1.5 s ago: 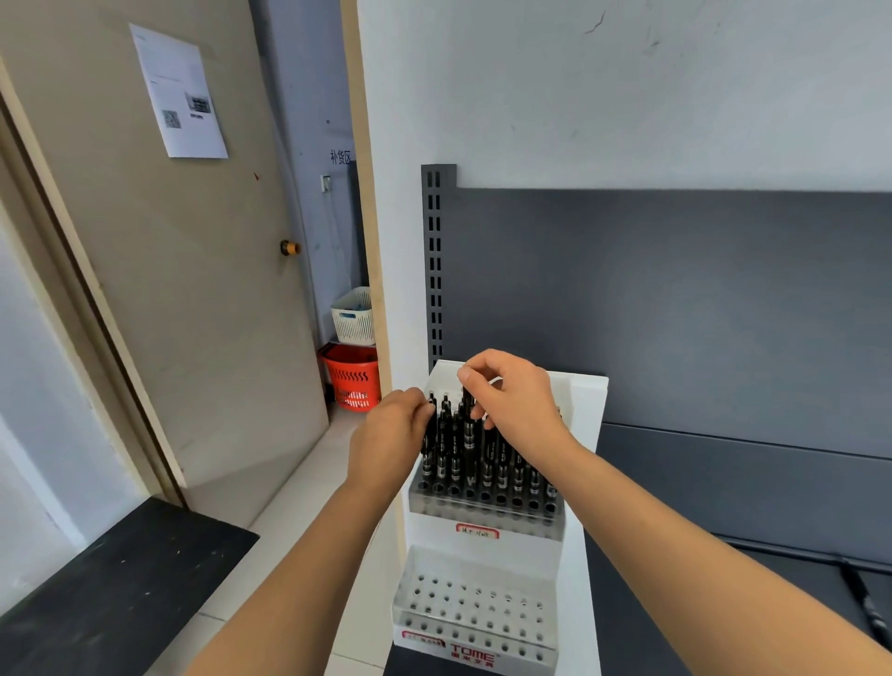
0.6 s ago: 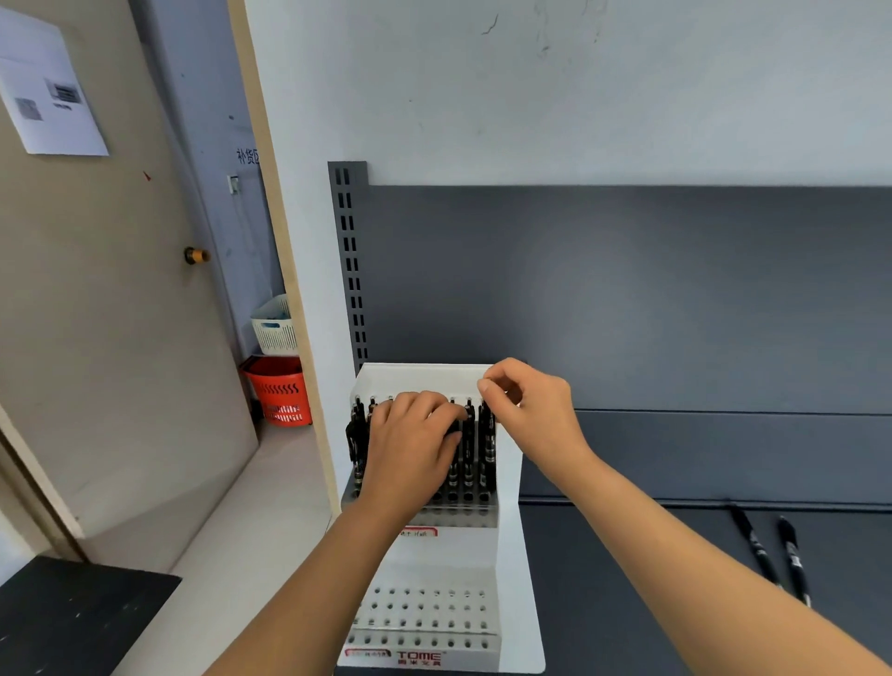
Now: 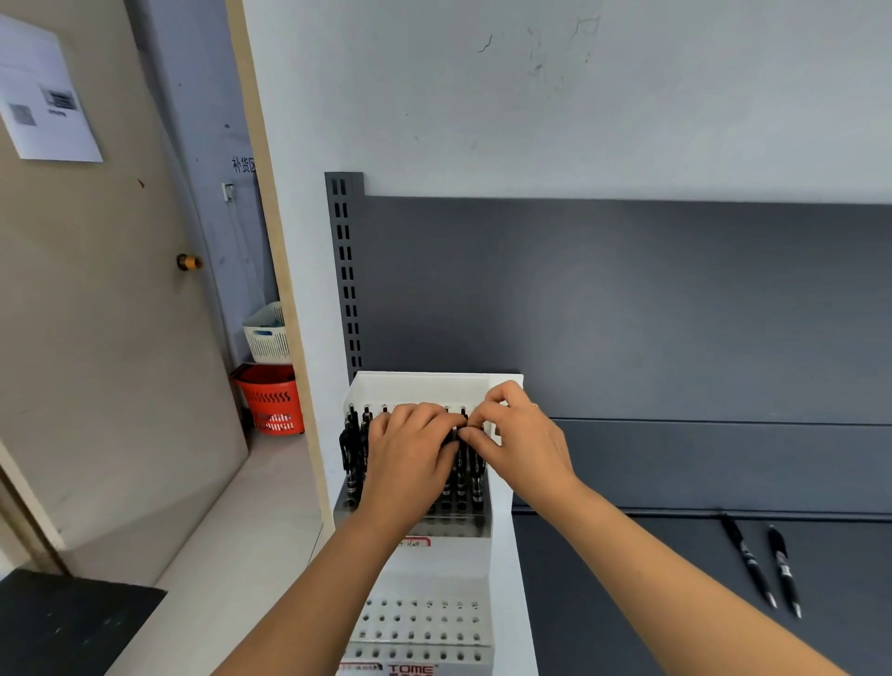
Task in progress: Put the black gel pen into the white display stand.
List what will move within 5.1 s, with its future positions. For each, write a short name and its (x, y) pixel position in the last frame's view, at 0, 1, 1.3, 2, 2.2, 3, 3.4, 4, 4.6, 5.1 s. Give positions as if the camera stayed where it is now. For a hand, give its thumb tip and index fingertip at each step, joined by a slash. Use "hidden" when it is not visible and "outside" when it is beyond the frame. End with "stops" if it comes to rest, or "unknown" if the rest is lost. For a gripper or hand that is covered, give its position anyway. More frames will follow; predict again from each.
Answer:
black gel pen: (748, 560) (748, 560) (748, 560) (748, 560) (756, 563) (723, 536) (717, 481) (588, 495) (441, 438) (448, 448)
black gel pen: (785, 570) (785, 570) (785, 570) (785, 570) (798, 571) (798, 543) (785, 503) (630, 498) (478, 471) (481, 472)
left hand: (452, 435)/(461, 416) (532, 438)/(540, 426) (690, 462)/(691, 450) (770, 516)/(762, 501) (750, 527)/(737, 513) (728, 519)/(731, 521) (721, 478)/(719, 472) (579, 455)/(560, 433) (437, 417)/(429, 371) (449, 437)/(445, 397)
right hand: (458, 424)/(468, 430) (551, 425)/(551, 413) (699, 462)/(689, 454) (818, 510)/(805, 516) (795, 525)/(804, 531) (779, 505)/(781, 504) (763, 456)/(770, 467) (616, 427)/(619, 438) (462, 423)/(464, 431) (457, 432)/(460, 434)

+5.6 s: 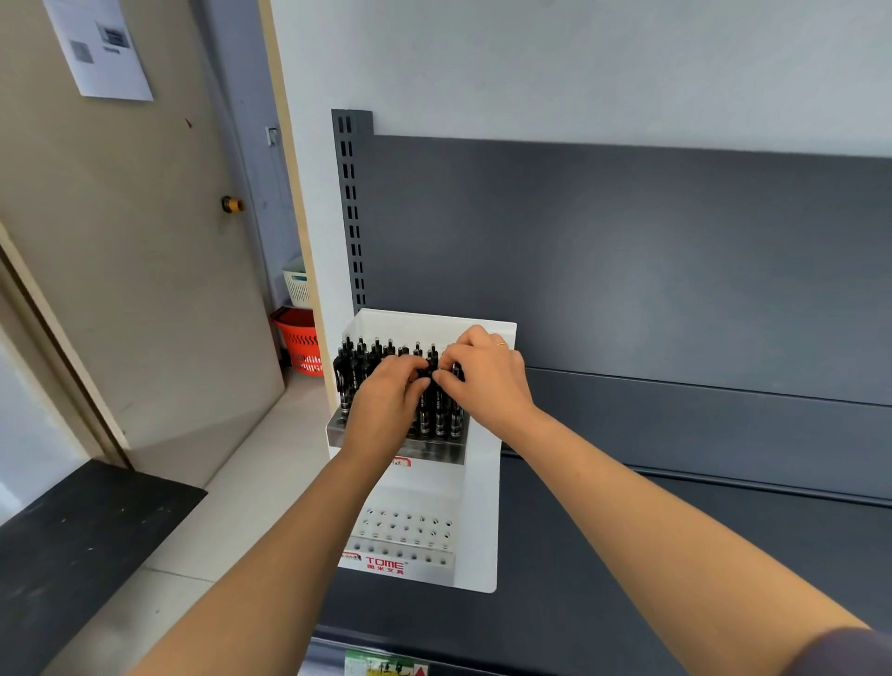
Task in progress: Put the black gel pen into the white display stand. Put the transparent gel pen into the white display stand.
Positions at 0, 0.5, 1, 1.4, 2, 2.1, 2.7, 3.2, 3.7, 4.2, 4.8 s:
transparent gel pen: hidden hidden hidden hidden hidden hidden hidden outside (753, 488) (531, 541) (400, 445)
transparent gel pen: hidden hidden hidden hidden hidden hidden hidden outside (775, 503) (544, 568) (386, 455)
transparent gel pen: hidden hidden hidden hidden hidden hidden hidden outside (741, 501) (522, 569) (364, 467)
transparent gel pen: hidden hidden hidden hidden hidden hidden hidden outside (746, 525) (505, 584) (358, 471)
left hand: (422, 376)/(424, 362) (556, 369)/(555, 365) outside outside outside outside outside outside (763, 501)/(778, 499) (562, 560)/(573, 559) (406, 466)/(404, 459)
right hand: (435, 364)/(439, 369) (556, 376)/(556, 369) outside outside outside outside outside outside (756, 493)/(736, 511) (524, 533)/(496, 541) (386, 383)/(382, 389)

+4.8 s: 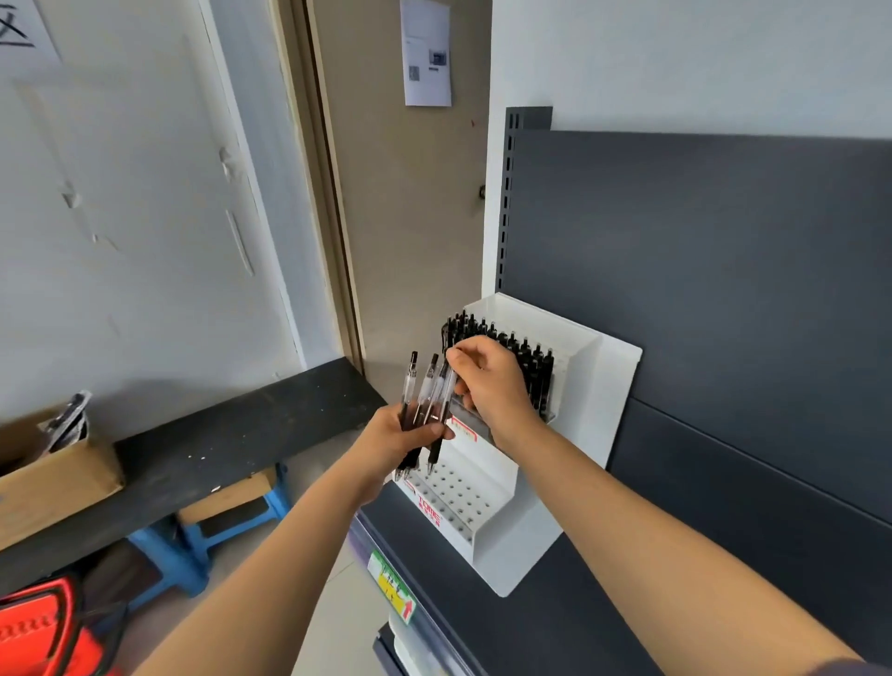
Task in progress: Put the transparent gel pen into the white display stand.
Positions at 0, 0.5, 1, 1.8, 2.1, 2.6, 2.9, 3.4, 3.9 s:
transparent gel pen: (443, 407) (421, 387) (416, 389) (416, 407) (419, 414) stops
transparent gel pen: (425, 407) (403, 370) (402, 386) (410, 391) (409, 391) (418, 386) (430, 403) (427, 419) (424, 422)
transparent gel pen: (410, 410) (395, 374) (392, 389) (399, 392) (398, 392) (416, 389) (407, 384) (409, 396) (418, 389)
transparent gel pen: (404, 410) (374, 366) (367, 377) (376, 380) stops
left hand: (444, 427)/(445, 421) (402, 375)/(415, 375) (398, 391)/(403, 388) (404, 394)/(408, 392) (402, 396)/(406, 393) (412, 395)/(425, 392) (403, 391)/(411, 393) stops
right hand: (451, 351)/(445, 355) (424, 351)/(425, 361) (430, 359)/(427, 365) (416, 374)/(427, 378) (424, 379)/(436, 382) (425, 354)/(421, 353) (437, 368)/(432, 369) (433, 390)/(431, 389) (430, 354)/(430, 358)

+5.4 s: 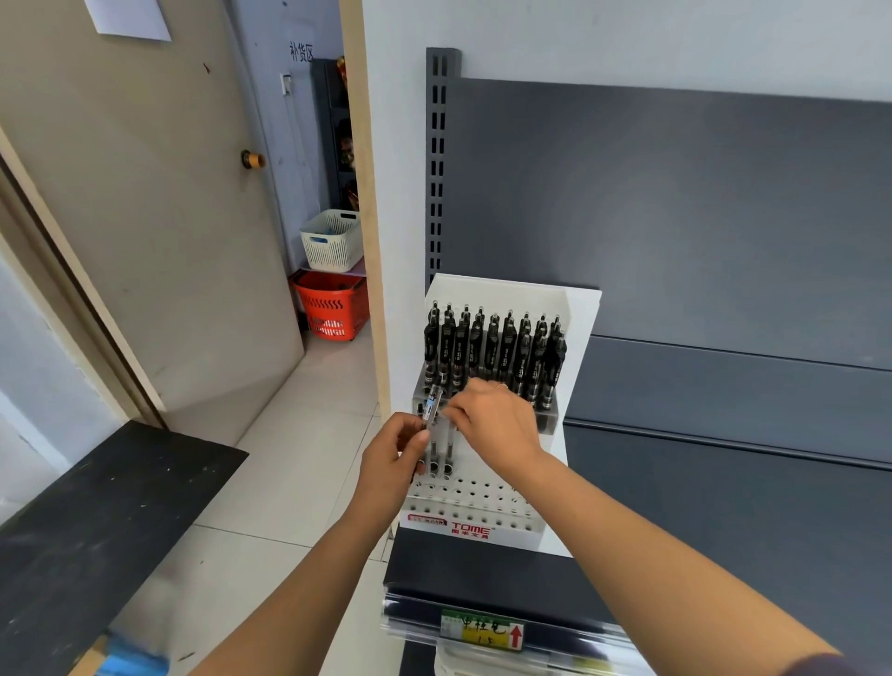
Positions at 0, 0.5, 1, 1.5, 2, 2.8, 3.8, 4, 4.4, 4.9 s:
transparent gel pen: (426, 418) (463, 429) (464, 441) (461, 444) stops
left hand: (424, 430)/(430, 433) (461, 427)/(472, 417) (441, 421)/(454, 404) (437, 414)/(451, 399) (754, 461)/(764, 454) outside outside outside outside outside
right hand: (445, 400)/(448, 405) (468, 390)/(464, 393) (457, 405)/(461, 410) (461, 411)/(470, 413) (778, 471)/(764, 459) outside outside outside outside outside

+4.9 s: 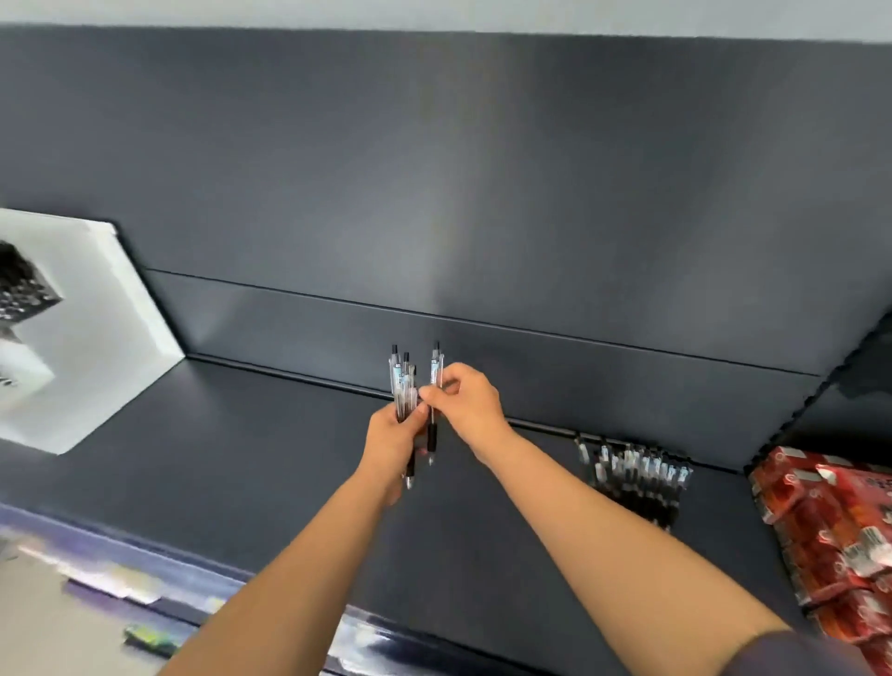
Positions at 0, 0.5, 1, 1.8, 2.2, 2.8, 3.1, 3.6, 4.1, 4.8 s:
transparent gel pen: (435, 400) (26, 409) outside outside stops
transparent gel pen: (413, 415) (10, 434) outside outside outside outside outside outside stops
transparent gel pen: (406, 404) outside outside outside outside outside outside outside outside outside
transparent gel pen: (397, 397) outside outside outside outside outside outside outside outside outside
left hand: (426, 405)/(435, 413) (18, 425)/(23, 430) outside outside outside outside outside outside outside outside
right hand: (421, 389)/(434, 389) (17, 340)/(5, 353) outside outside outside outside outside outside outside outside

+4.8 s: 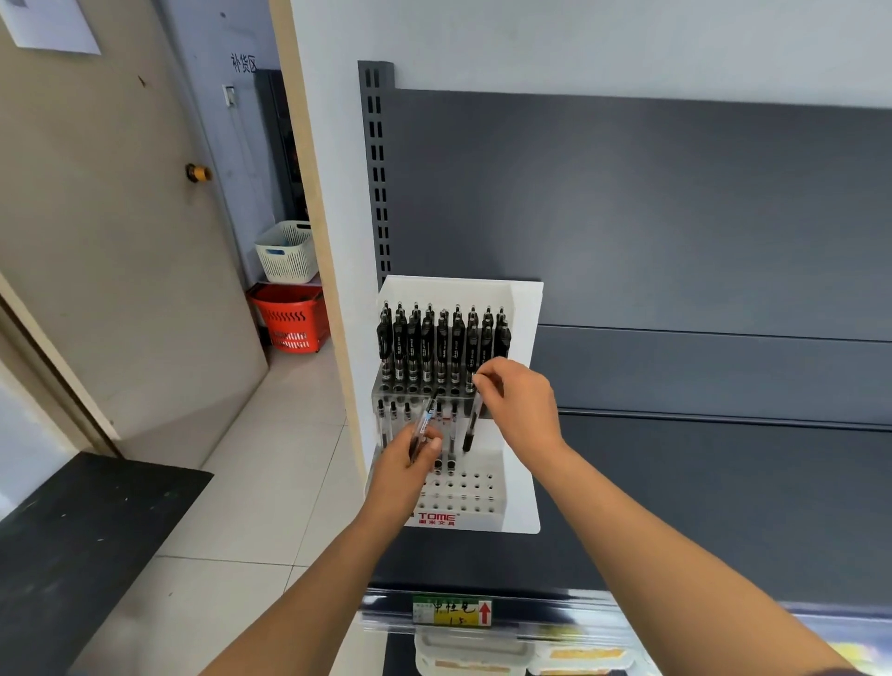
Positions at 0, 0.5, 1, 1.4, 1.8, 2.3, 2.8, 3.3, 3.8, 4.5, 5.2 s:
transparent gel pen: (472, 417) (465, 437) (465, 441) (465, 441) (465, 441) (465, 441) (465, 441) hidden hidden hidden hidden
transparent gel pen: (421, 431) (429, 424) (463, 421) (495, 411) (481, 434) (480, 439) (521, 447) hidden hidden hidden hidden
left hand: (437, 436)/(443, 437) (427, 424)/(438, 434) (462, 433)/(464, 432) (457, 414)/(468, 392) (445, 423)/(462, 399) (451, 417)/(463, 395) (657, 424)/(668, 413) outside outside outside outside
right hand: (478, 371)/(477, 378) (465, 401)/(473, 408) (467, 388)/(467, 402) (498, 370)/(498, 379) (478, 399)/(486, 397) (475, 399)/(483, 403) (675, 413)/(665, 406) outside outside outside outside

